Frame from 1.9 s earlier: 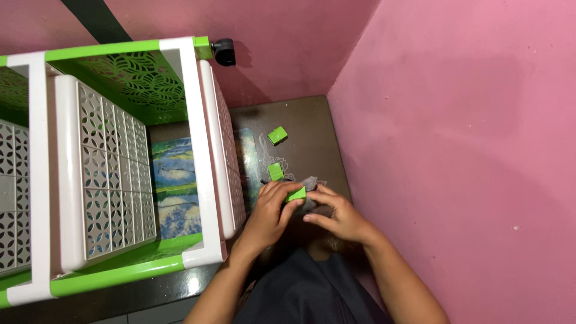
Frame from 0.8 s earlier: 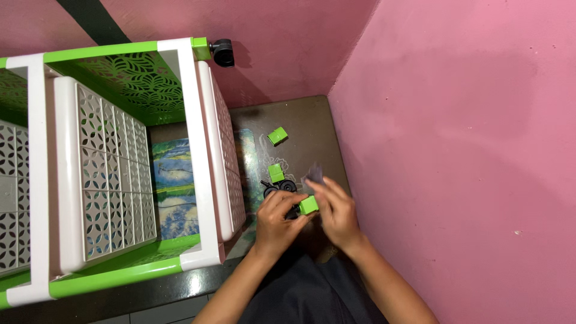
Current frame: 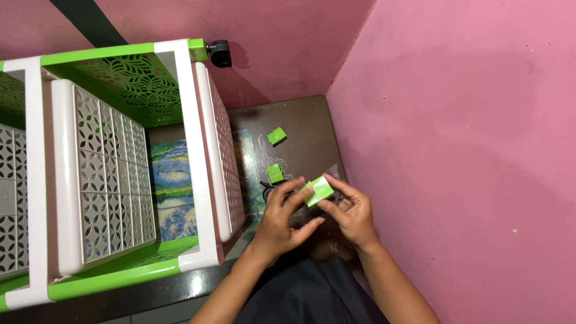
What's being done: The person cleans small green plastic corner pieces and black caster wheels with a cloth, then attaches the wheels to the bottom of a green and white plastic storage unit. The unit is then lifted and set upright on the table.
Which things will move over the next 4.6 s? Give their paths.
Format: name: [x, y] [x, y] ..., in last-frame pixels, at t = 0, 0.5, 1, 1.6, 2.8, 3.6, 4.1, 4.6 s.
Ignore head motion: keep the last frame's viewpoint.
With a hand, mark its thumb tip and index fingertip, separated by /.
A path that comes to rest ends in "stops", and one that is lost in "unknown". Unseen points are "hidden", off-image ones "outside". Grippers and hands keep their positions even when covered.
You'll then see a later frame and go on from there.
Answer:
black caster wheel with green corner piece: [312, 194] [303, 206] [296, 202] [294, 199] [287, 192] [282, 195] [281, 192] [278, 186]
gray cleaning cloth: [333, 180] [320, 172] [316, 171] [316, 182] [317, 188] [309, 190] [299, 197] [292, 213]
left hand: [316, 221]/[307, 191] [311, 208]/[302, 188] [305, 209]/[292, 187] [290, 190]/[302, 182] [271, 181]/[283, 178] [273, 185]/[287, 189] [275, 183]/[287, 187] [269, 179]/[280, 181]
right hand: [322, 203]/[326, 177] [304, 227]/[313, 179] [300, 225]/[305, 169] [296, 241]/[300, 182] [311, 198]/[321, 189] [290, 212]/[290, 204] [292, 212]/[286, 206] [285, 213]/[287, 208]

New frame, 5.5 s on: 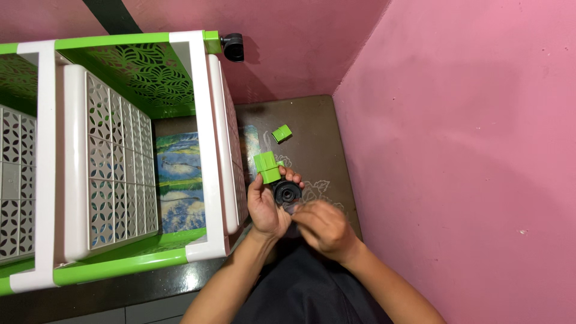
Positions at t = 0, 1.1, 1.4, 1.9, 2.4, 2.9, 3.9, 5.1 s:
black caster wheel with green corner piece: [276, 180] [272, 182] [270, 180] [272, 184] [260, 177] [266, 174] [269, 182] [264, 181]
gray cleaning cloth: [295, 210] [288, 204] [286, 208] [302, 198] [300, 207] [302, 213] [283, 201] [275, 206]
left hand: [260, 174]/[281, 174] [261, 184]/[276, 176] [251, 178]/[274, 174] [251, 176]/[276, 176] [238, 174]/[264, 170] [245, 175]/[269, 169] [251, 185]/[275, 178] [242, 185]/[268, 176]
right hand: [298, 220]/[296, 214] [287, 204]/[287, 195] [287, 215]/[286, 205] [287, 223]/[283, 213] [297, 222]/[300, 210] [296, 212]/[296, 203] [284, 211]/[281, 199] [281, 216]/[274, 201]

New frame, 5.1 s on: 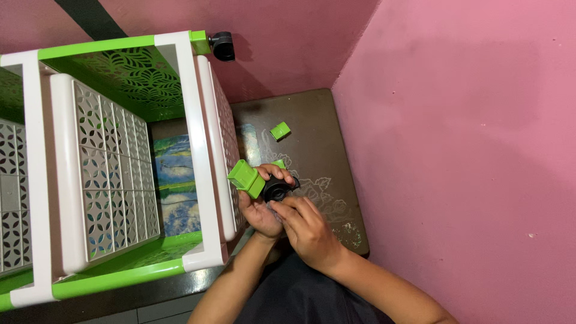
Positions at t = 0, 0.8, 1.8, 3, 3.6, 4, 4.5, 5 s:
black caster wheel with green corner piece: [263, 184] [264, 193] [307, 185] [294, 182] [286, 187] [290, 181] stops
gray cleaning cloth: [275, 210] [289, 219] [320, 213] [306, 206] [308, 193] [304, 195] [300, 197] [298, 196]
left hand: [241, 190]/[267, 179] [247, 205]/[270, 186] [290, 180]/[303, 170] [282, 180]/[296, 176] [266, 178]/[286, 177] [271, 180]/[289, 176] [279, 176]/[293, 171] [280, 176]/[288, 171]
right hand: [283, 219]/[274, 205] [280, 210]/[285, 206] [314, 183]/[316, 177] [300, 182]/[308, 180] [303, 181]/[308, 175] [289, 190]/[289, 182] [297, 186]/[294, 179] [294, 183]/[297, 181]

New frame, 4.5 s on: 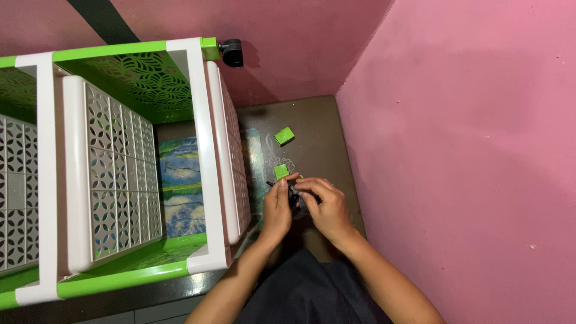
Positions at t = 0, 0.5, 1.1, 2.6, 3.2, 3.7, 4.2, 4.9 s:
black caster wheel with green corner piece: [293, 193] [295, 188] [290, 184] [309, 200] [293, 189] [296, 180] [283, 186] [277, 185]
gray cleaning cloth: [303, 203] [301, 202] [301, 200] [334, 203] [302, 203] [311, 221] [327, 187] [295, 198]
left hand: [282, 182]/[297, 177] [284, 181]/[292, 177] [280, 186]/[289, 178] [283, 189]/[298, 187] [281, 181]/[289, 179] [291, 190]/[274, 177] [276, 178]/[294, 182] [265, 180]/[286, 181]
right hand: [301, 193]/[297, 186] [298, 189]/[300, 187] [296, 190]/[298, 185] [288, 200]/[289, 197] [290, 203]/[298, 190] [317, 190]/[321, 178] [305, 205]/[298, 195] [292, 214]/[285, 201]

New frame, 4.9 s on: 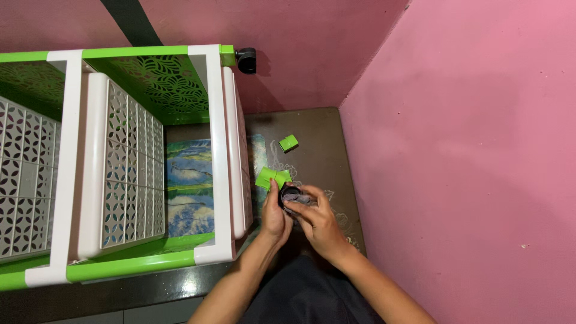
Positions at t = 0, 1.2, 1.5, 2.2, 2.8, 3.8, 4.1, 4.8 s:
gray cleaning cloth: [298, 200] [299, 206] [293, 213] [297, 209] [310, 229] [295, 208] [302, 221] [305, 220]
left hand: [269, 183]/[289, 185] [284, 188]/[293, 182] [275, 185]/[288, 180] [282, 186]/[296, 184] [271, 184]/[290, 183] [281, 184]/[297, 189] [283, 185]/[297, 189] [271, 187]/[294, 188]
right hand: [294, 215]/[288, 202] [298, 206]/[297, 200] [293, 219]/[291, 211] [298, 209]/[297, 206] [314, 200]/[317, 196] [299, 216]/[294, 209] [301, 209]/[300, 201] [314, 210]/[311, 197]

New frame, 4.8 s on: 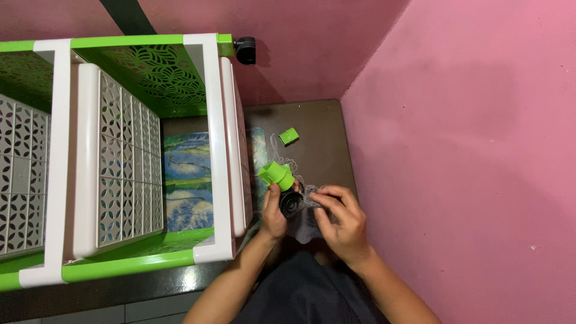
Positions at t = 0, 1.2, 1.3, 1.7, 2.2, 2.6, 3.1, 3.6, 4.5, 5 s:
black caster wheel with green corner piece: [284, 187] [294, 190] [291, 189] [286, 187] [285, 190] [278, 185] [283, 182] [280, 183] [300, 194] [304, 193]
gray cleaning cloth: [307, 218] [316, 192] [305, 216] [296, 210] [304, 208] [301, 207] [298, 243] [309, 195] [312, 187] [325, 198]
left hand: [271, 183]/[295, 184] [293, 187]/[298, 181] [285, 185]/[296, 179] [274, 182]/[293, 187] [272, 187]/[294, 185] [262, 184]/[289, 183] [265, 176]/[289, 185] [264, 176]/[287, 184] [309, 201]/[305, 183] [303, 203]/[300, 186]
right hand: [316, 207]/[314, 194] [304, 217]/[301, 209] [302, 215]/[297, 210] [296, 220]/[293, 211] [302, 227]/[299, 219] [301, 215]/[299, 209] [296, 220]/[294, 210] [316, 195]/[313, 187] [312, 188]/[311, 180] [313, 205]/[313, 196]

